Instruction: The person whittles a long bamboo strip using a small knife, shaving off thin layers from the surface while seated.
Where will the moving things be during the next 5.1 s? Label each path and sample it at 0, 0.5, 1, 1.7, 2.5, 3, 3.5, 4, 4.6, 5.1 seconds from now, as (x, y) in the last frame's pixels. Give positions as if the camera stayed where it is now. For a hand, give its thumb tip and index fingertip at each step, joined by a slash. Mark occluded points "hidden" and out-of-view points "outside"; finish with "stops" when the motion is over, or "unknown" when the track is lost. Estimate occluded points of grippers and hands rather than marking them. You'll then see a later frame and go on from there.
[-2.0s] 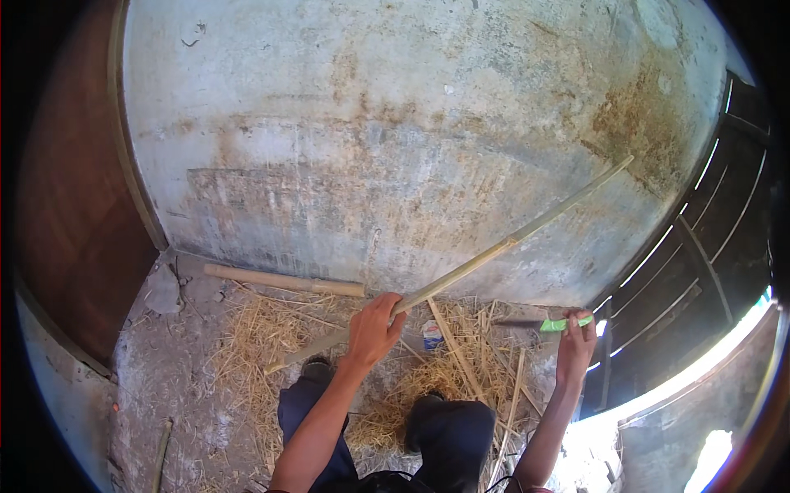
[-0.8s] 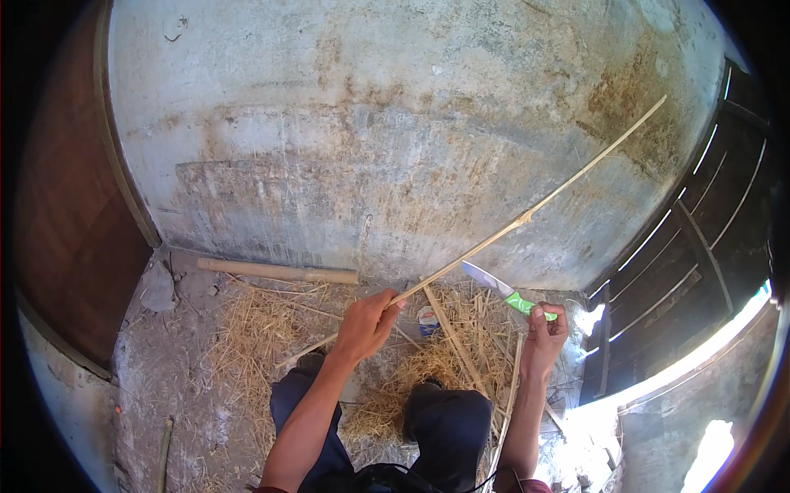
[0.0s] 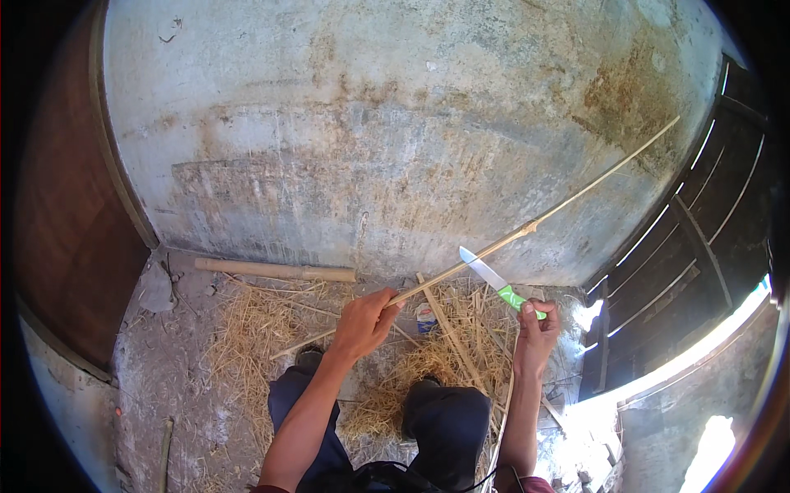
long pale bamboo strip: (452, 270) (441, 277) (432, 287) (421, 300) (422, 305) (430, 268) (398, 209) (272, 197) (306, 249) (370, 350)
small knife with green handle: (501, 286) (448, 297) (476, 268) (491, 277) (494, 281) (521, 293) (463, 284) (391, 302) (480, 276) (534, 276)
left hand: (400, 302)/(395, 302) (398, 309)/(393, 300) (404, 309)/(389, 308) (405, 318)/(384, 311) (405, 320)/(385, 312) (404, 299)/(383, 297) (370, 271)/(360, 275) (320, 263)/(340, 267) (345, 325)/(345, 307) (328, 368)/(322, 342)
right hand: (525, 307)/(533, 307) (469, 315)/(470, 297) (480, 290)/(490, 293) (497, 293)/(508, 293) (491, 301)/(494, 308) (497, 303)/(506, 308) (428, 307)/(442, 304) (363, 327)/(379, 307) (446, 303)/(465, 288) (513, 325)/(522, 296)

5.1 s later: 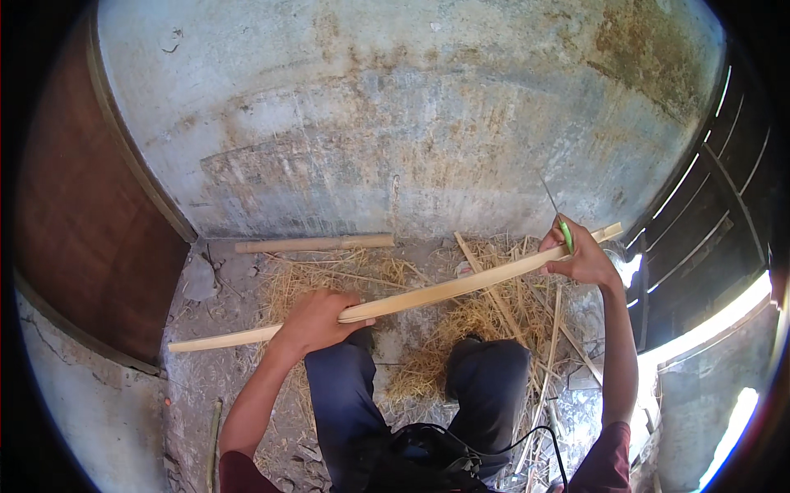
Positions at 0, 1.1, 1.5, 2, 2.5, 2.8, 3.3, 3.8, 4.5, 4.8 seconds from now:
long pale bamboo strip: (401, 302) (435, 269) (454, 284) (446, 303) (429, 280) (436, 275) (440, 274) stops
small knife with green handle: (559, 218) (467, 304) (488, 262) (500, 264) (435, 311) (422, 320) (427, 315) (429, 314) (447, 300) (433, 316)
left hand: (362, 324)/(354, 299) (431, 347)/(419, 317) (456, 363)/(432, 317) (404, 388)/(385, 347) (393, 341)/(383, 345) (398, 339)/(387, 347) (401, 342)/(394, 352) stops
right hand: (543, 270)/(549, 240) (461, 320)/(474, 314) (454, 290)/(456, 286) (461, 283)/(483, 287) (440, 323)/(452, 316) (424, 335)/(441, 323) (428, 331)/(441, 318) (429, 330)/(442, 316) (440, 319)/(454, 309) (431, 333)/(444, 320)

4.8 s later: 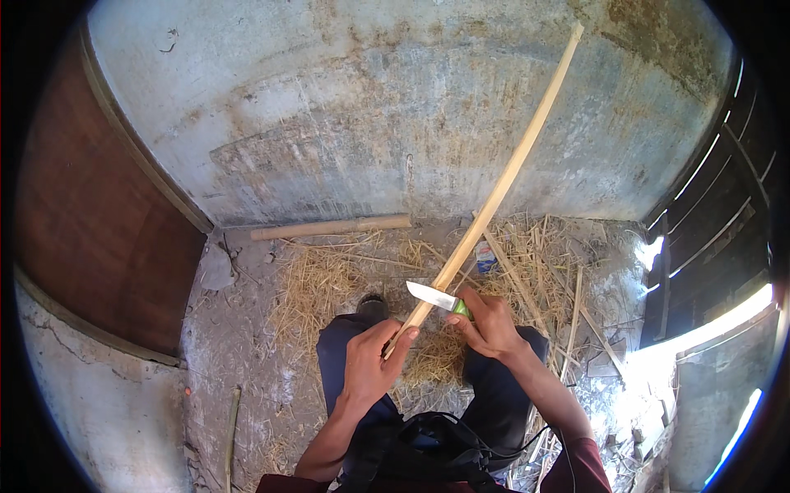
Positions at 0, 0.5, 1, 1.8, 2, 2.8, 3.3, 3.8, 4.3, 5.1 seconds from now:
long pale bamboo strip: (459, 255) (465, 258) (464, 259) (464, 261) (465, 261) (468, 263) (470, 263) (469, 263) (468, 263) (462, 286)
small knife with green handle: (447, 302) (456, 292) (456, 306) (442, 318) (446, 313) (446, 316) (446, 316) (446, 316) (450, 313) (524, 249)
left hand: (415, 331)/(404, 337) (415, 338)/(411, 350) (402, 340)/(399, 353) (403, 339)/(405, 355) (403, 340)/(403, 356) (402, 339)/(401, 355) (403, 340)/(403, 355) (403, 342)/(403, 354) (401, 340)/(400, 355) (359, 355)/(353, 363)
right hand: (444, 320)/(459, 306) (452, 310)/(465, 297) (453, 318)/(470, 303) (442, 334)/(457, 315) (444, 330)/(460, 312) (445, 331)/(461, 314) (445, 332)/(461, 313) (445, 332)/(461, 313) (446, 330)/(462, 312) (515, 268)/(522, 261)

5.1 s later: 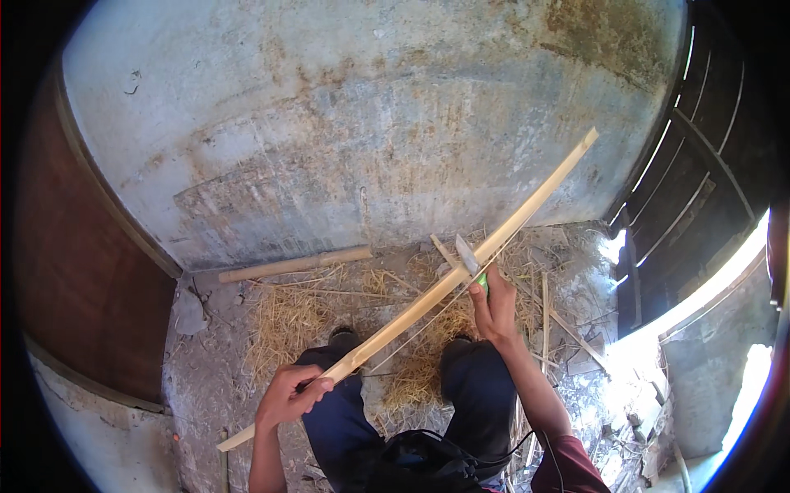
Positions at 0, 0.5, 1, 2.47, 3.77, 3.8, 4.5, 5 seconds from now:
long pale bamboo strip: (420, 308) (424, 296) (434, 320) (425, 317) (411, 316) (409, 316) (402, 322) (382, 343)
small knife with green handle: (474, 266) (513, 246) (570, 216) (567, 220) (544, 217) (544, 217) (545, 221) (537, 240)
left hand: (331, 383)/(326, 391) (312, 387)/(310, 398) (315, 395)/(308, 406) (321, 376)/(309, 390) (307, 378)/(297, 393) (306, 379)/(297, 394) (316, 374)/(307, 378) (314, 381)/(303, 383)
right hand: (466, 285)/(474, 277) (508, 259)/(519, 253) (561, 227)/(560, 217) (558, 228)/(557, 226) (552, 229)/(551, 222) (553, 229)/(553, 222) (537, 234)/(530, 238) (538, 246)/(541, 248)

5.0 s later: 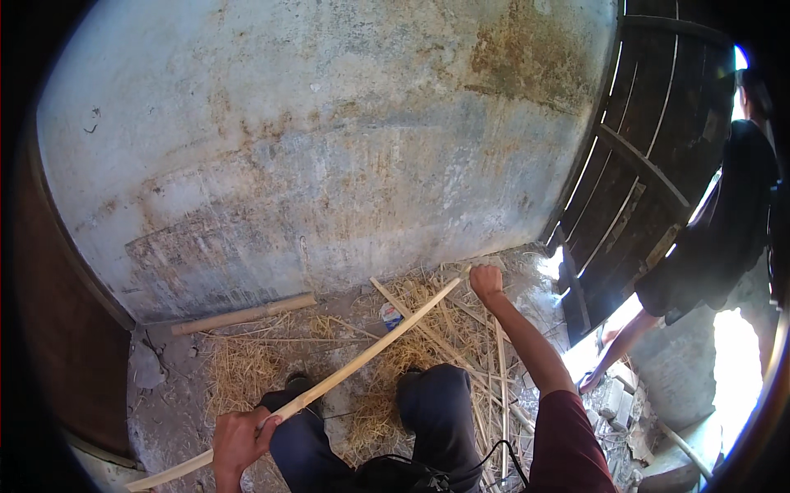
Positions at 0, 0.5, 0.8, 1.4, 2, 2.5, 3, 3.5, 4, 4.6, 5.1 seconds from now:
long pale bamboo strip: (333, 380) (343, 371) (336, 370) (330, 371) (336, 374) (333, 384) (311, 318) (324, 367) (328, 348) (272, 334) (266, 345)
small knife with green handle: (469, 270) (473, 281) (460, 274) (499, 291) (491, 274) (510, 273) (515, 305) (403, 332) (415, 326) (377, 309) (514, 369)
left hand: (276, 420)/(266, 423) (271, 420)/(265, 426) (270, 420)/(265, 428) (265, 418)/(260, 427) (263, 422)/(256, 433) (258, 427)/(253, 438) (243, 391)/(236, 404) (303, 375)/(290, 381) (307, 400)/(303, 378) (261, 327)/(258, 293) (237, 326)/(247, 316)
right hand: (471, 275)/(474, 277) (468, 289)/(467, 290) (469, 284)/(470, 284) (507, 288)/(508, 290) (473, 275)/(469, 279) (492, 276)/(492, 277) (501, 308)/(501, 306) (404, 336)/(393, 313) (409, 336)/(415, 329) (366, 327)/(367, 321) (507, 373)/(511, 378)

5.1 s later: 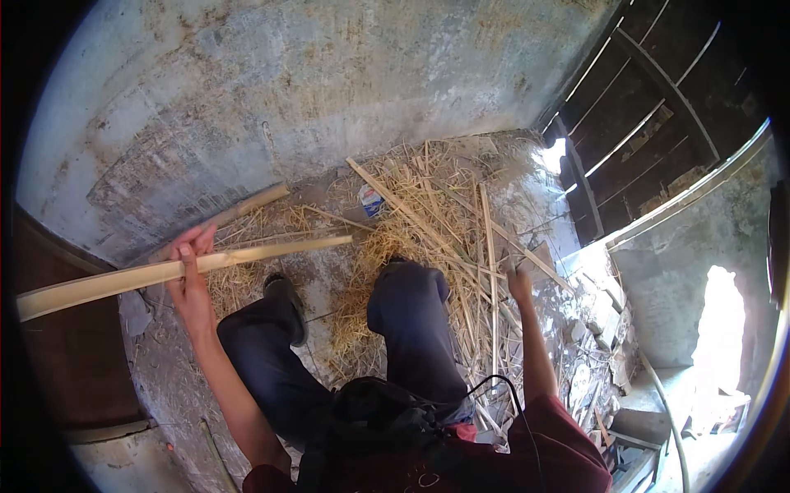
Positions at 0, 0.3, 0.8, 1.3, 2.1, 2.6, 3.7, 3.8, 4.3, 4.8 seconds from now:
long pale bamboo strip: (216, 260) (223, 271) (222, 275) (217, 266) (221, 246) (229, 272) (378, 193) (393, 200) (438, 269) (439, 265)
small knife with green handle: (510, 264) (488, 289) (454, 323) (471, 325) (465, 207) (464, 291) (496, 259) (498, 272) (521, 343) (508, 336)
left hand: (179, 246)/(193, 230) (204, 249)/(217, 237) (196, 257)/(206, 241) (218, 257)/(205, 237) (246, 259)/(231, 235) (222, 268)/(214, 262) (391, 194)/(385, 182) (393, 231)/(376, 208) (269, 287)/(262, 278) (278, 293)/(275, 287)
right hand: (502, 268)/(506, 274) (475, 345)/(479, 348) (448, 338)/(457, 335) (466, 334)/(473, 332) (459, 222)/(454, 221) (464, 302)/(470, 306) (478, 276)/(485, 276) (485, 288)/(491, 288) (498, 340)/(505, 341) (496, 342)/(503, 340)

